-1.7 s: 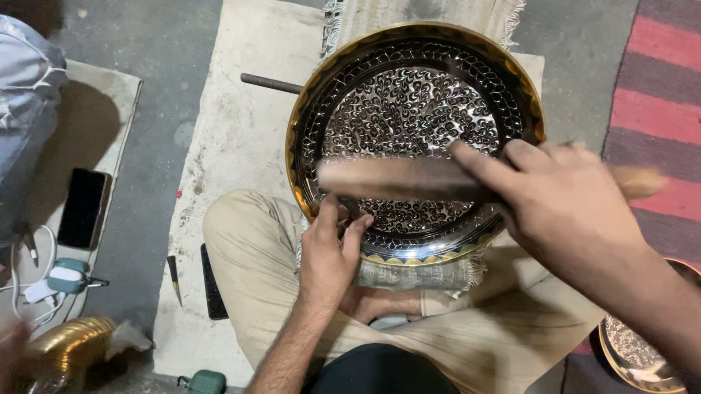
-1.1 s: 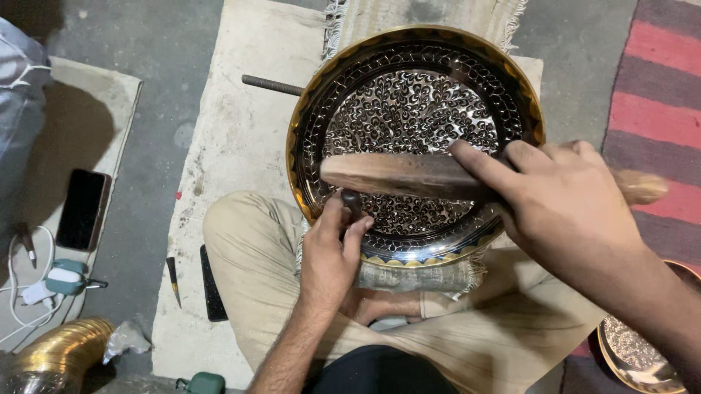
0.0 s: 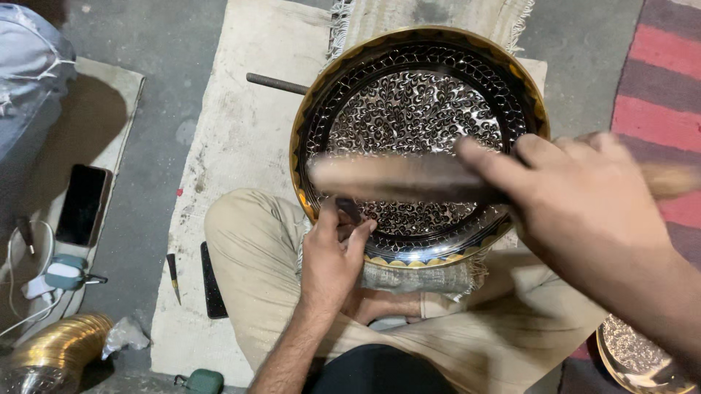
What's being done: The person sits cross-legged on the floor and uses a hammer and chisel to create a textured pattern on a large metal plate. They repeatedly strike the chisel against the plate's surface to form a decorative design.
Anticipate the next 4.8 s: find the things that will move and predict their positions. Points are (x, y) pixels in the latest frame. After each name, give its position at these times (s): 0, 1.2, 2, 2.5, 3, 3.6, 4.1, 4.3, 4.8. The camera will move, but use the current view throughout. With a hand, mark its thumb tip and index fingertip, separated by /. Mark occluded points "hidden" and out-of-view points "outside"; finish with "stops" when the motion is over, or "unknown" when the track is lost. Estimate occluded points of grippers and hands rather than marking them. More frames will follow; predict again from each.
wooden mallet stick: (498, 180) (504, 283) (500, 282) (501, 286) (505, 288) (523, 302) (506, 306) (510, 296) (525, 302)
dark metal chisel: (347, 211) (419, 226) (419, 227) (419, 228) (421, 235) stops
left hand: (367, 223)/(345, 201) (399, 245)/(425, 218) (400, 246)/(423, 218) (402, 249)/(426, 221) (402, 251)/(427, 227) (402, 252)/(432, 231) stops
right hand: (515, 202)/(471, 142) (484, 303)/(513, 277) (487, 304)/(517, 273) (495, 315)/(522, 277) (511, 327)/(531, 277) (489, 313)/(526, 287) (486, 333)/(524, 294) (483, 319)/(523, 291) (482, 321)/(518, 284)

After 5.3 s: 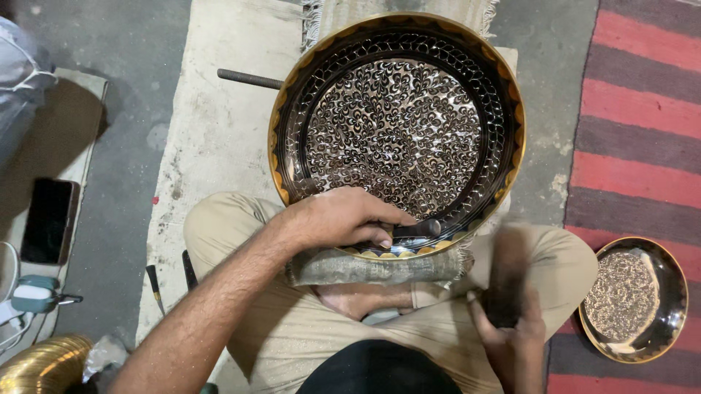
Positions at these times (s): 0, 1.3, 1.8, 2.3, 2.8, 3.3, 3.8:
wooden mallet stick: (507, 287) (538, 288) (505, 181) (486, 186) (452, 140) (465, 163) (478, 164)
dark metal chisel: (410, 230) (409, 233) (326, 200) (344, 198) (341, 196) (343, 195) (347, 195)
left hand: (392, 247)/(418, 222) (387, 246)/(412, 227) (351, 218)/(336, 191) (358, 210)/(340, 182) stops
right hand: (472, 300)/(503, 276) (482, 308)/(515, 284) (474, 217)/(509, 182) (499, 215)/(494, 158) (492, 178)/(467, 113) (482, 186)/(452, 125) (486, 189)/(457, 127)

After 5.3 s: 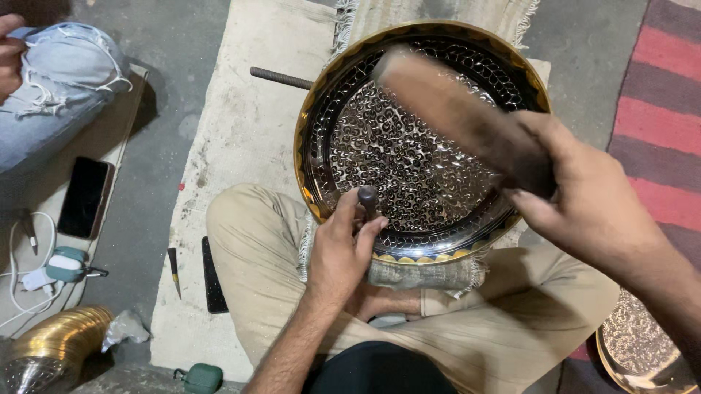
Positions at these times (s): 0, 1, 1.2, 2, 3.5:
wooden mallet stick: (493, 140) (484, 173) (511, 180) (518, 174) (519, 264)
dark metal chisel: (367, 206) (371, 202) (372, 205) (365, 207) (434, 218)
left hand: (382, 221)/(361, 192) (379, 219)/(365, 191) (380, 219)/(365, 188) (382, 222)/(362, 194) (421, 237)/(446, 206)
right hand: (506, 190)/(508, 122) (523, 202)/(487, 146) (528, 199)/(490, 140) (542, 186)/(496, 134) (503, 301)/(542, 258)

